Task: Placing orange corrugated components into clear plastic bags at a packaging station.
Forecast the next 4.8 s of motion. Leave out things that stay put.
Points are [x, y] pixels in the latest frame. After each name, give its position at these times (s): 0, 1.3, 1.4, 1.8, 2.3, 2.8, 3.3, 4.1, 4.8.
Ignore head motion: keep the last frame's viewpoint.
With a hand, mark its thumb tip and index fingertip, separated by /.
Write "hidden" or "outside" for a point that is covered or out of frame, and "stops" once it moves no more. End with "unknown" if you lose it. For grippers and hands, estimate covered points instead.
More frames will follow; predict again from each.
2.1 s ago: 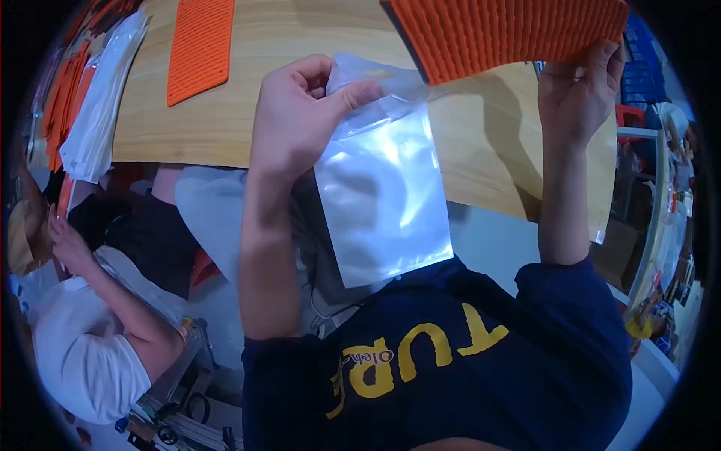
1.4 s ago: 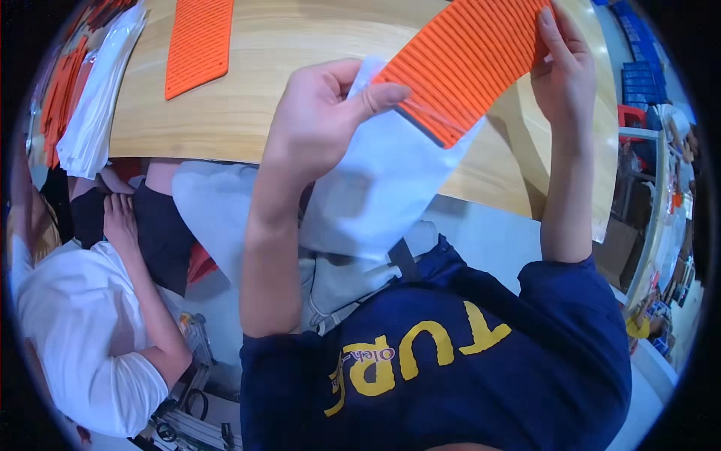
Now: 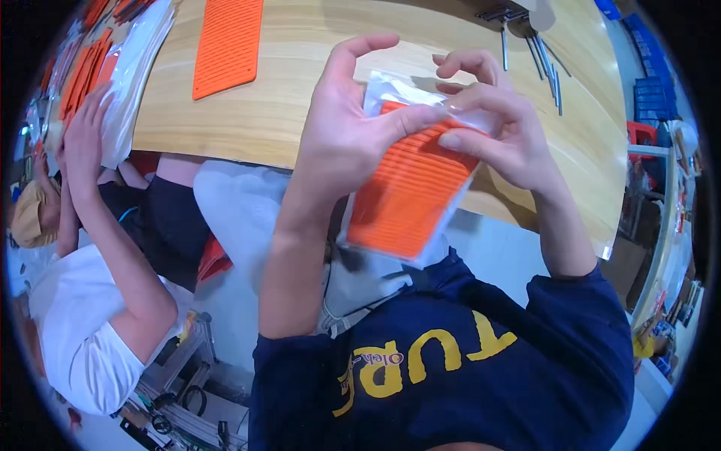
orange corrugated pad: [415, 183] [434, 185] [430, 180] [430, 166] outside outside stops
clear plastic bag: [412, 175] [435, 175] [431, 171] [428, 157] outside outside stops
orange corrugated pad: [228, 43] [228, 43] [228, 43] [228, 43] [219, 39] [250, 23] [367, 21] [410, 33] [424, 33]
clear plastic bag: hidden hidden hidden hidden hidden hidden [134, 102] [230, 40] [321, 54]
left hand: [438, 106]/[414, 62] [442, 124]/[442, 123] [437, 122]/[436, 124] [393, 106]/[392, 110] [253, 54]/[224, 47] [272, 54]/[249, 59] [234, 36]/[227, 25] [271, 43]/[269, 43] [253, 54]/[251, 49]
right hand: [443, 133]/[432, 105] [465, 124]/[459, 124] [459, 124]/[454, 127] [462, 100]/[465, 122] unknown

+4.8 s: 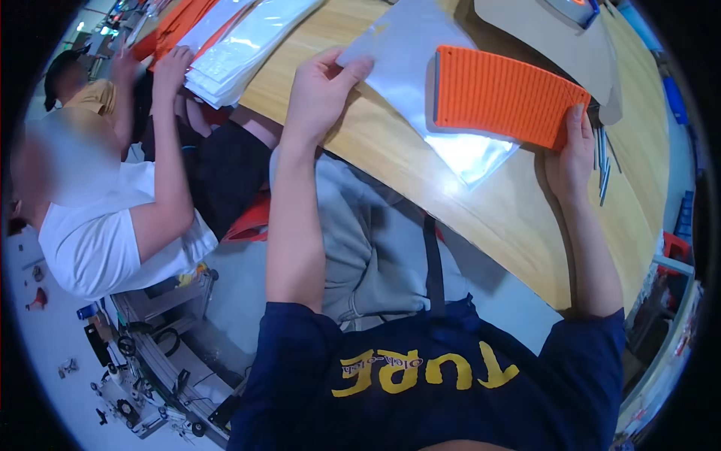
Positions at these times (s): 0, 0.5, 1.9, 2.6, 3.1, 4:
orange corrugated pad: [509, 96] [486, 114] [483, 118] [482, 157] [478, 138] [554, 78]
clear plastic bag: [422, 85] [443, 67] [417, 72] [467, 221] [387, 187] [465, 183]
left hand: [368, 62]/[366, 56] [393, 57]/[391, 53] [373, 55]/[363, 31] [393, 110]/[466, 139] [369, 66]/[375, 53] [429, 99]/[397, 63]
right hand: [576, 106]/[556, 96] [552, 107]/[534, 99] [549, 108]/[531, 103] [527, 123]/[508, 118] [534, 108]/[515, 106] [622, 98]/[604, 85]

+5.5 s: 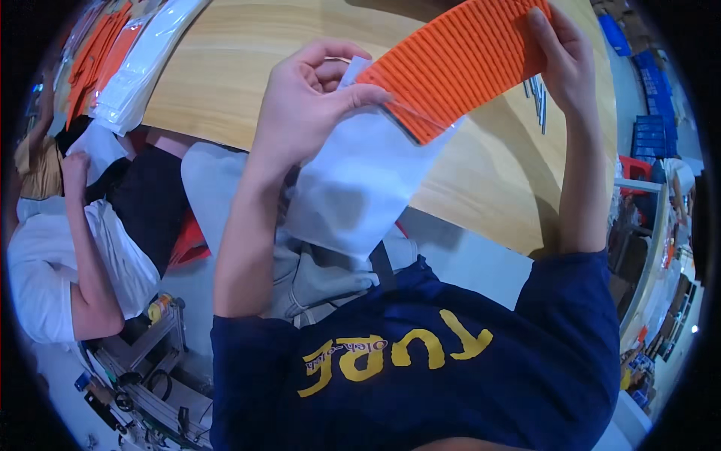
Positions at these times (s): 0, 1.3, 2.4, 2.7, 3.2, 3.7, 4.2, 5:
orange corrugated pad: [456, 65] [455, 98] [332, 176] [327, 167] [375, 165] [372, 166] [374, 167] [387, 182]
clear plastic bag: [366, 169] [389, 187] [328, 171] [325, 158] [377, 156] [373, 154] [375, 156] [390, 171]
left hand: [386, 98]/[370, 63] [411, 133]/[406, 141] [364, 110]/[360, 105] [359, 80]/[349, 87] [360, 79]/[316, 37] [353, 63]/[284, 21] [373, 81]/[332, 22] [395, 125]/[377, 39]
right hand: [532, 24]/[518, 11] [500, 29]/[495, 21] [407, 129]/[407, 104] [407, 121]/[407, 97] [432, 102]/[432, 106] [433, 103]/[436, 113] [429, 105]/[433, 109] [426, 130]/[428, 129]

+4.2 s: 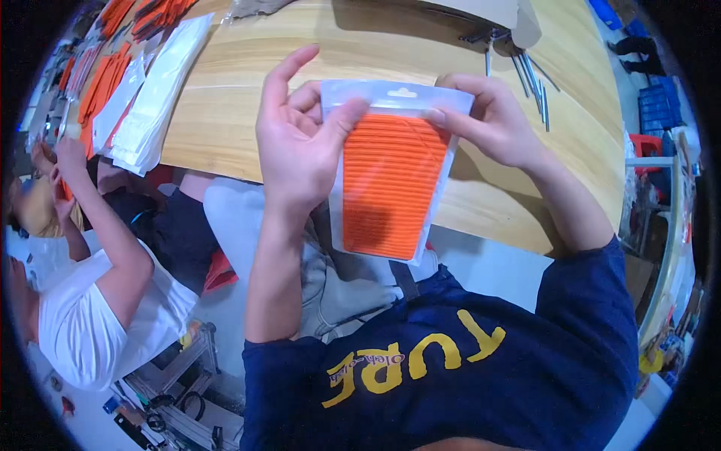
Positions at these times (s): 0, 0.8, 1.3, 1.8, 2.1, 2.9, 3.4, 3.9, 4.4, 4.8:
orange corrugated pad: [390, 183] [404, 197] [381, 190] [383, 203] [416, 188] outside outside stops
clear plastic bag: [390, 173] [406, 186] [384, 182] [386, 196] [417, 183] outside outside stops
stack of orange corrugated pads: hidden outside outside outside outside outside outside outside outside [157, 10]
left hand: [374, 109]/[327, 54] [400, 149]/[372, 66] [374, 133]/[349, 84] [376, 155]/[362, 113] [370, 133]/[363, 82] [201, 88]/[199, 77] [243, 83]/[240, 66] [275, 75]/[271, 60] [284, 88]/[285, 71] [269, 98]/[269, 76]
right hand: [431, 123]/[436, 125] [429, 151]/[433, 148] [429, 156]/[429, 143] [423, 158]/[433, 164] [425, 148]/[427, 151] unknown

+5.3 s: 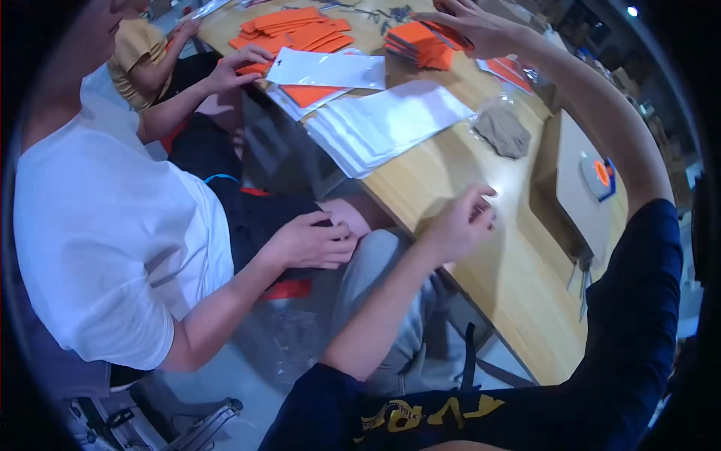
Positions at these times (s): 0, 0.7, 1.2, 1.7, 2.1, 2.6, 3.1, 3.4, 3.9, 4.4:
stack of orange corrugated pads: [448, 32] [577, 253] [550, 232] [549, 241] [574, 254] stops
orange corrugated pad: hidden hidden hidden [560, 236] [498, 282] [515, 288] [518, 306] [502, 319] [508, 307] [511, 300]
clear plastic bag: hidden hidden hidden hidden [413, 116] [435, 136] [506, 203] [493, 227] [510, 231] [521, 239]
stack of clear plastic bags: [389, 124] [389, 124] [389, 124] [389, 124] [391, 124] [399, 124] [408, 132] stops
left hand: [489, 218]/[493, 201] [487, 195]/[489, 180] [481, 200]/[483, 186] [454, 174]/[455, 151] [407, 157]/[399, 132] [414, 148]/[405, 137] [475, 194]/[472, 190] [462, 195]/[461, 173] [479, 193]/[479, 190] [489, 202]/[488, 204]
right hand: [456, 45]/[414, 24] [562, 243]/[553, 193] [547, 248]/[565, 206] [550, 254]/[566, 222] [516, 310]/[551, 258] [532, 322]/[544, 309] [544, 320]/[554, 315] [531, 329]/[536, 322] [542, 322]/[528, 310] [544, 315]/[533, 306]

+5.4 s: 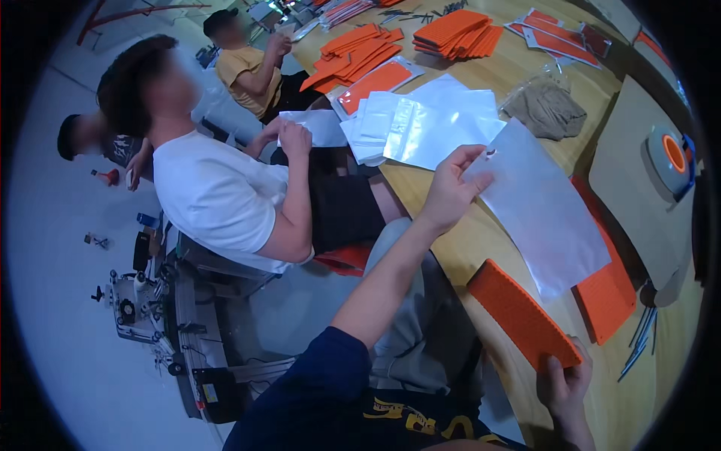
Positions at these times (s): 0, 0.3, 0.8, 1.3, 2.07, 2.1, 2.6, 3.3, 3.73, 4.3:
orange corrugated pad: [523, 316] [522, 315] [568, 326] [635, 283] [595, 296] [593, 297] [616, 289] [629, 301] [630, 290] [625, 310]
clear plastic bag: [541, 209] [514, 214] [485, 272] [502, 325] [478, 272] [478, 269] [485, 312] [489, 322] [489, 328] [510, 340]
left hand: [490, 174]/[487, 152] [475, 166]/[472, 148] [503, 209]/[502, 184] [541, 271]/[549, 235] [517, 310]/[535, 274] [519, 304]/[537, 266] [514, 252]/[510, 247] [526, 291]/[533, 283] [535, 287]/[534, 283] [528, 297]/[527, 281]
right hand: [549, 360]/[549, 349] [549, 358]/[548, 350] [623, 339]/[624, 317] [676, 327]/[679, 300] [640, 314]/[639, 300] [641, 313]/[640, 299] [660, 321]/[661, 306] [664, 359]/[664, 341] [663, 354]/[664, 335] [662, 367]/[666, 346]

